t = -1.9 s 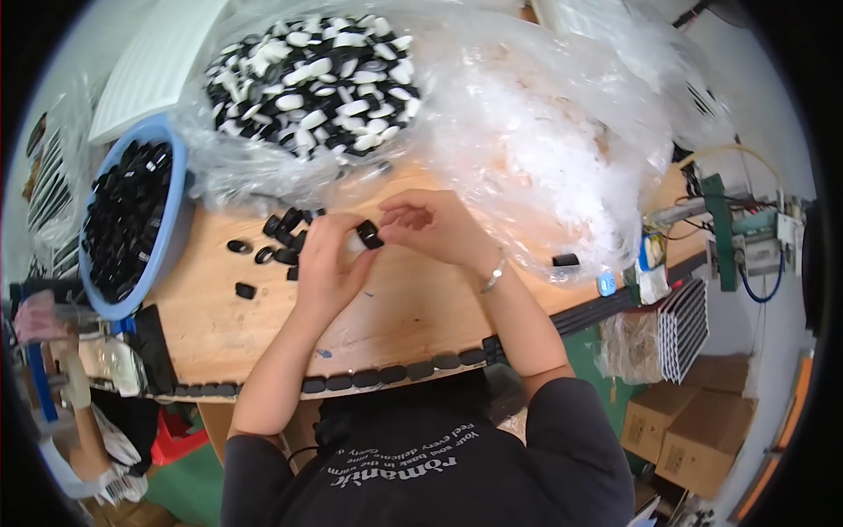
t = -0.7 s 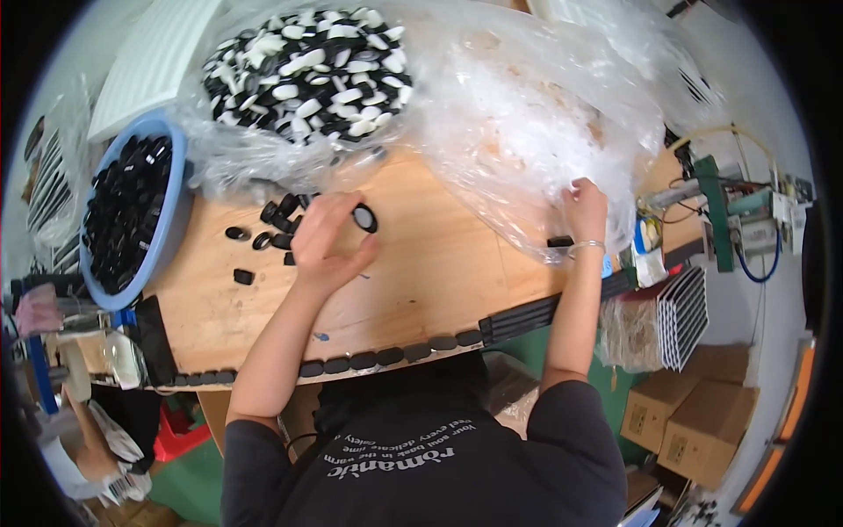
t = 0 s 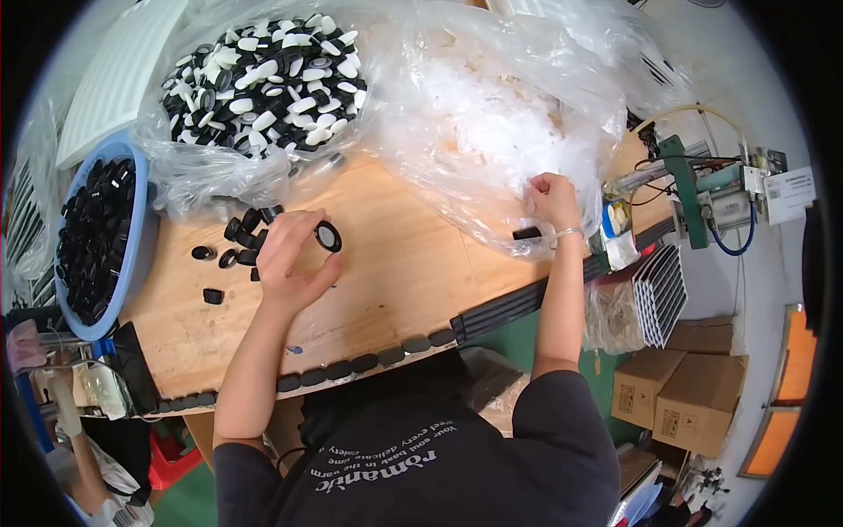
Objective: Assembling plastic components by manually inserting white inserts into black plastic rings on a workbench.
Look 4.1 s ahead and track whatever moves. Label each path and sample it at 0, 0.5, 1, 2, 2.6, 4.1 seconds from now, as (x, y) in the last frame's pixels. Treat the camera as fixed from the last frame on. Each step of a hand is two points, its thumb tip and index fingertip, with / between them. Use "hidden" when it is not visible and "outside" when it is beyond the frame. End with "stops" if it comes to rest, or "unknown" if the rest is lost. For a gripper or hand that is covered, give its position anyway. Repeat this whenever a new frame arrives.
translucent white insert: hidden (482, 141) (326, 225) hidden hidden hidden
right hand: (529, 189)/(533, 186) (492, 134)/(491, 130) (344, 221)/(340, 216) (339, 229)/(341, 219) (334, 240)/(330, 229) (330, 231)/(326, 227)

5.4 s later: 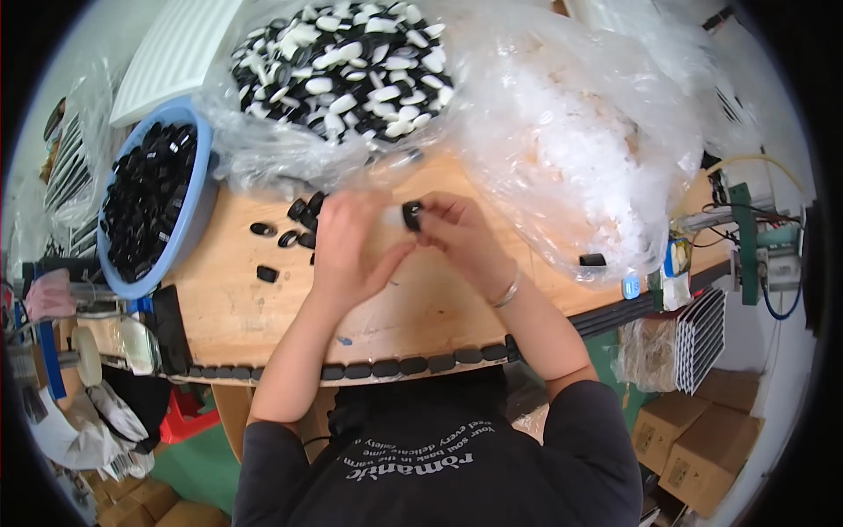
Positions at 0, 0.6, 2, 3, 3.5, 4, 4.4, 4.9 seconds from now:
black oval ring with white body: (408, 216) (413, 227) (429, 203) (426, 219) (377, 214) (397, 228) (394, 227) (400, 232)
left hand: (396, 235)/(388, 193) (413, 244)/(405, 216) (429, 226)/(417, 196) (416, 236)/(419, 220) (384, 229)/(374, 196) (396, 239)/(399, 207) (395, 239)/(395, 207) (400, 245)/(401, 211)
right hand: (424, 210)/(413, 208) (412, 227)/(401, 215) (432, 195)/(431, 196) (414, 219)/(409, 208) (455, 193)/(461, 181) (630, 255)/(633, 252) (599, 247)/(605, 242) (581, 143)/(585, 139)

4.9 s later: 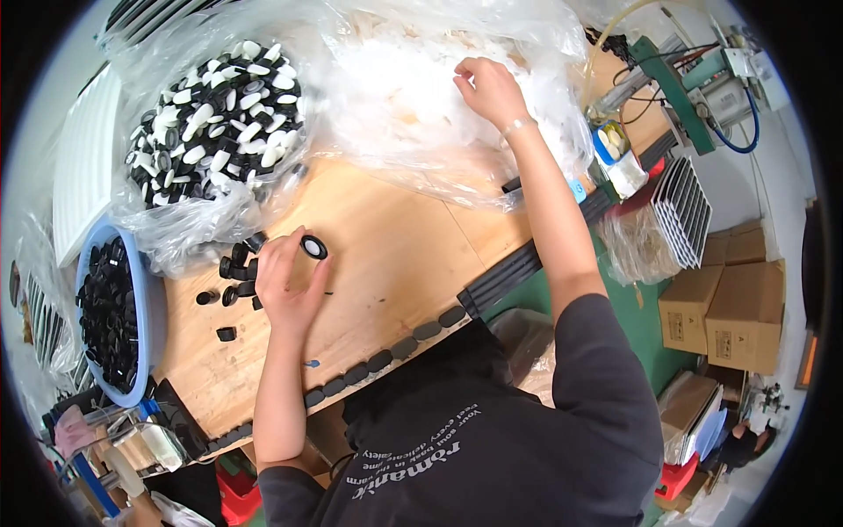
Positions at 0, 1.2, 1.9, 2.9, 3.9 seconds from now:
black oval ring with white body: (312, 246) (288, 229) (295, 232) (292, 237) (308, 250)
left hand: (320, 257)/(303, 228) (303, 237)/(272, 217) (311, 241)/(283, 220) (307, 248)/(281, 222) (316, 258)/(293, 231)
right hand: (459, 81)/(463, 76) (394, 70)/(398, 69) (395, 63)/(399, 62) (300, 235)/(303, 232) (306, 244)/(301, 236)

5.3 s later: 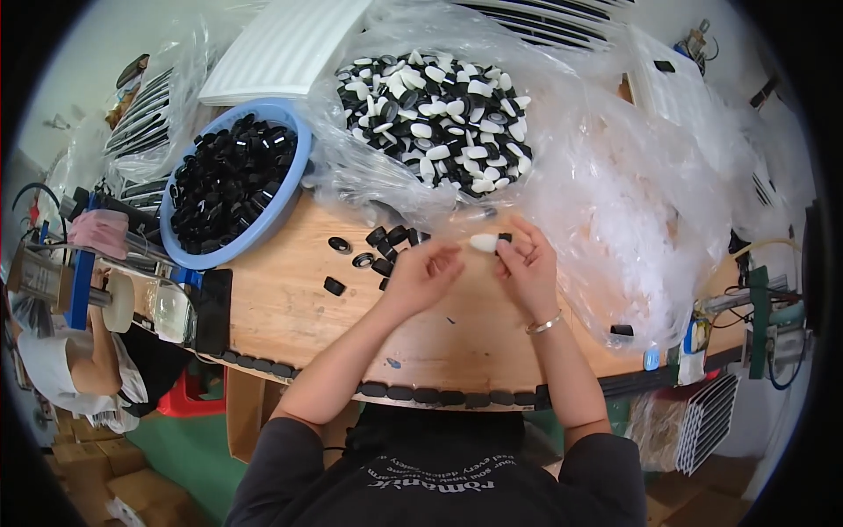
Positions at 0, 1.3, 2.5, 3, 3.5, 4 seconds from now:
black oval ring with white body: (494, 241) (504, 159) hidden hidden hidden hidden
left hand: (460, 269)/(460, 253) (476, 324)/(485, 304) (464, 329)/(478, 304) (456, 304)/(468, 293) (458, 289)/(457, 273) (407, 264)/(404, 253)
right hand: (499, 246)/(507, 221) (509, 175)/(528, 144) (362, 333)/(352, 316) (385, 287)/(394, 265) (527, 221)/(528, 202) (499, 266)/(510, 265)

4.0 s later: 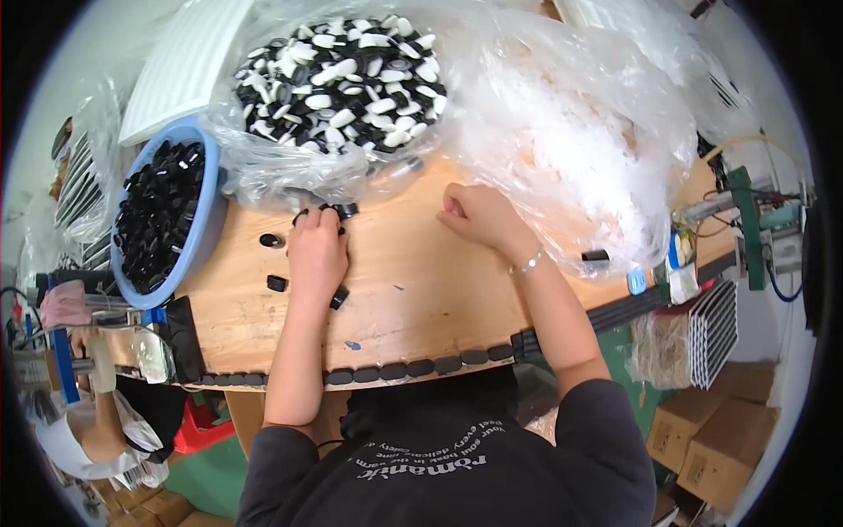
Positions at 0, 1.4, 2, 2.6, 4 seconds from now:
left hand: (343, 237)/(335, 228) (395, 254)/(384, 242) (403, 254)/(394, 245) (400, 248)/(396, 229) (402, 250)/(405, 232)
right hand: (441, 214)/(454, 210) (370, 110)/(371, 96) (569, 145)/(567, 138) (558, 138)/(558, 130) (585, 125)/(587, 125)

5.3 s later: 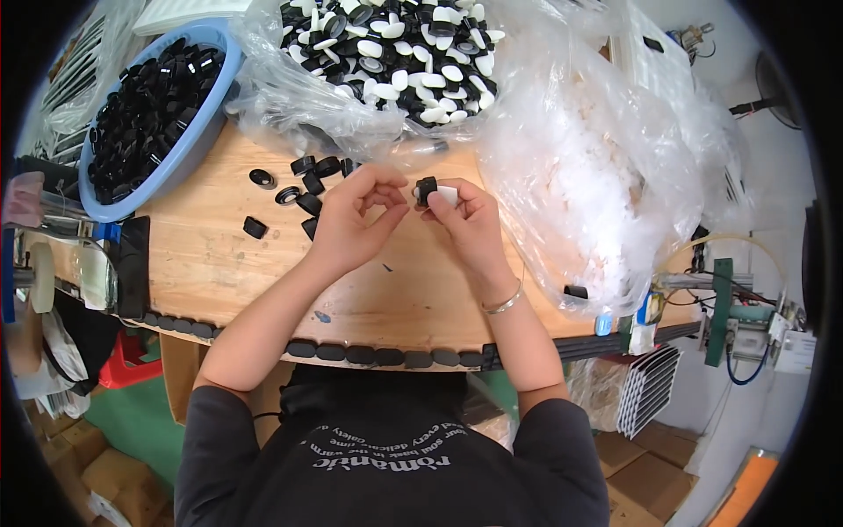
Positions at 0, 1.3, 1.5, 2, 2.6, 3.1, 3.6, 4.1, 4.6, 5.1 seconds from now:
black oval plastic ring: (425, 191) (416, 198) (421, 193) (418, 196) (414, 201) (421, 197) (413, 204) stops
translucent white insert: (447, 195) (430, 197) (409, 196) (400, 198) (396, 202) (404, 198) (395, 205) stops
left hand: (404, 211)/(407, 188) (398, 198)/(396, 202) (399, 200)/(397, 204) (404, 208)/(402, 203) (396, 211)/(400, 201) (399, 206)/(396, 204) (397, 211)/(393, 207) stops
right hand: (421, 203)/(417, 191) (418, 212)/(445, 183) (423, 208)/(444, 186) (420, 214)/(431, 197) (418, 219)/(423, 200) (419, 217)/(424, 196) (416, 222)/(420, 198) stops

